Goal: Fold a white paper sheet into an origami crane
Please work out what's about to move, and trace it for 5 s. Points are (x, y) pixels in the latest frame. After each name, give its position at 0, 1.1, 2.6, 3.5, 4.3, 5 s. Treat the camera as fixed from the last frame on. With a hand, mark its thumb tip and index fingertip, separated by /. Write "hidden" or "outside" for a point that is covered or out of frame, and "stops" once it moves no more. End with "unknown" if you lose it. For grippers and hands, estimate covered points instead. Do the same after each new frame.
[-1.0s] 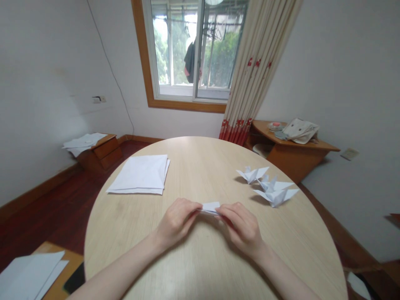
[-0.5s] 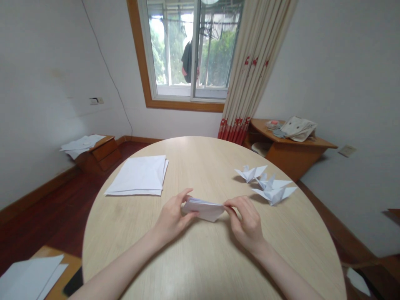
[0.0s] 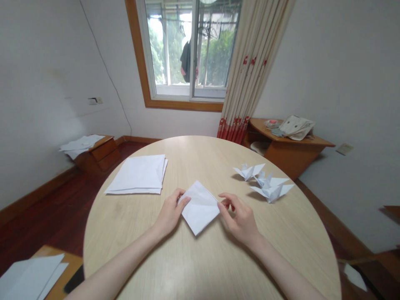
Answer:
left hand: (189, 197)/(190, 199) (194, 212)/(197, 199) (195, 215)/(199, 203) (201, 238)/(202, 201) (203, 229)/(196, 188) (205, 230)/(201, 202)
right hand: (222, 203)/(219, 198) (215, 216)/(208, 213) (207, 228)/(205, 209) (206, 226)/(204, 213) (214, 210)/(207, 207) (219, 204)/(209, 192)

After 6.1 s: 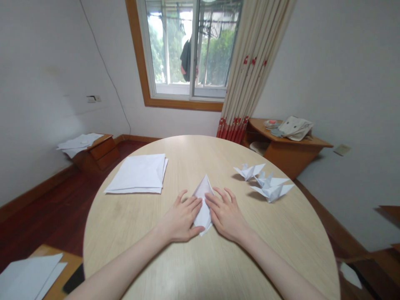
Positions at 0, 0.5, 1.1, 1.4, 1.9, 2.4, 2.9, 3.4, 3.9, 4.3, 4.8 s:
left hand: (206, 228)/(206, 205) (206, 218)/(205, 205) (207, 221)/(205, 206) (207, 222)/(206, 206) (205, 224)/(208, 210) (200, 220)/(209, 213) (195, 215)/(202, 214) (200, 215)/(200, 214) (200, 220)/(199, 215) (200, 219)/(202, 217) (200, 219)/(206, 221)
right hand: (211, 209)/(203, 201) (210, 210)/(204, 205) (212, 209)/(208, 209) (213, 209)/(207, 206) (214, 206)/(208, 202) (222, 213)/(215, 214) (216, 213)/(218, 219) (213, 212)/(216, 218) (212, 212)/(213, 216) (213, 210)/(212, 211) (218, 210)/(213, 208)

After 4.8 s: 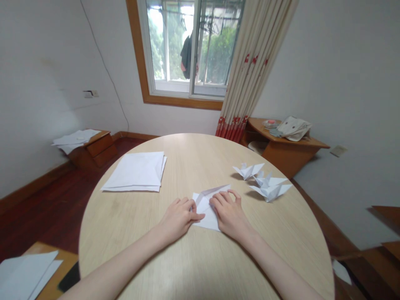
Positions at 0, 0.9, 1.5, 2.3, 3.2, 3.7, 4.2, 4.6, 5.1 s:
white folded origami paper: (207, 208) (204, 204) (200, 203) (198, 205) (200, 206) stops
left hand: (198, 218)/(204, 219) (191, 209)/(196, 209) (190, 209)/(191, 210) (193, 211)/(196, 214) (195, 212)/(202, 199) (197, 215)/(201, 202) (196, 214)/(200, 201) (197, 216)/(199, 202) (197, 219)/(199, 207)
right hand: (217, 209)/(212, 206) (215, 207)/(212, 209) (211, 209)/(206, 209) (209, 215)/(201, 215) (212, 212)/(201, 196) (212, 217)/(198, 200) (210, 215)/(199, 200) (205, 216)/(202, 199) (207, 217)/(200, 204)

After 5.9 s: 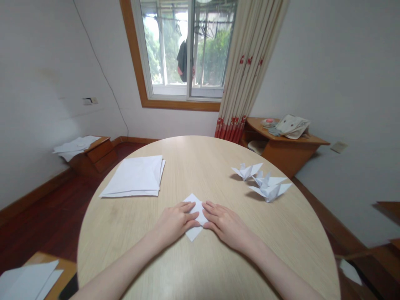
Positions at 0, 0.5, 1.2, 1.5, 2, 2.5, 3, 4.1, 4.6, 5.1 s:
white folded origami paper: (198, 217) (198, 217) (199, 217) (199, 216) (199, 216) (199, 216) (198, 206) (202, 208) stops
left hand: (199, 223)/(199, 217) (197, 216)/(199, 215) (198, 215)/(198, 212) (198, 217)/(198, 213) (193, 218)/(197, 214) (194, 217)/(199, 216) (194, 217)/(201, 215) (196, 213)/(198, 209) (196, 217)/(199, 207) (191, 210)/(201, 211)
right hand: (204, 224)/(198, 212) (205, 217)/(200, 212) (205, 213)/(199, 209) (205, 214)/(200, 209) (209, 215)/(201, 209) (209, 216)/(199, 207) (209, 216)/(200, 204) (211, 214)/(203, 211) (212, 220)/(207, 224) (211, 225)/(206, 232)

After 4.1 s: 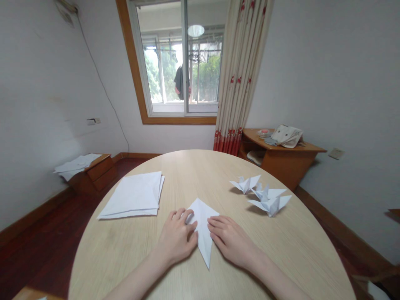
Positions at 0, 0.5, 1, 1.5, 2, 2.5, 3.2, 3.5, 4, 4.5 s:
white folded origami paper: (202, 227) (202, 227) (205, 227) (204, 226) (204, 230) (205, 233) stops
left hand: (195, 232)/(198, 228) (197, 236)/(199, 226) (190, 229)/(201, 229) (194, 235)/(204, 233) (197, 238)/(202, 235) (200, 237)/(202, 241) (201, 235)/(202, 232) (201, 238)/(202, 231) (198, 242)/(202, 234) (192, 244)/(199, 240)
right hand: (212, 233)/(204, 229) (213, 239)/(208, 244) (211, 246)/(208, 254) (210, 240)/(207, 242) (208, 235)/(206, 239) (208, 232)/(207, 238) (208, 232)/(208, 233) (210, 232)/(209, 232) (217, 231)/(212, 232) (213, 237)/(200, 236)

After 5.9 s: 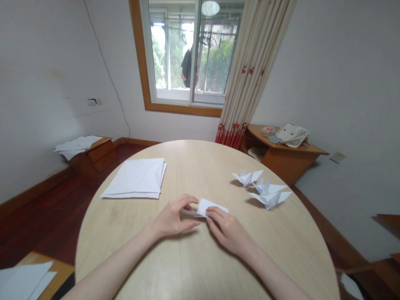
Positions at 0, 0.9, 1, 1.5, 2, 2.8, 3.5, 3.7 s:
white folded origami paper: (206, 210) (206, 208) (206, 210) (204, 225) (204, 227) (202, 225) stops
left hand: (197, 223)/(200, 204) (198, 208)/(197, 211) (198, 208)/(196, 210) (199, 207)/(193, 201) (198, 213)/(198, 212) (196, 218)/(200, 214) (193, 218)/(202, 217) (191, 218)/(201, 216)
right hand: (210, 219)/(203, 219) (216, 213)/(212, 214) (216, 213)/(213, 215) (213, 211)/(211, 218) (212, 214)/(211, 219) (212, 218)/(210, 213) (206, 224)/(199, 218) (205, 233)/(200, 216)

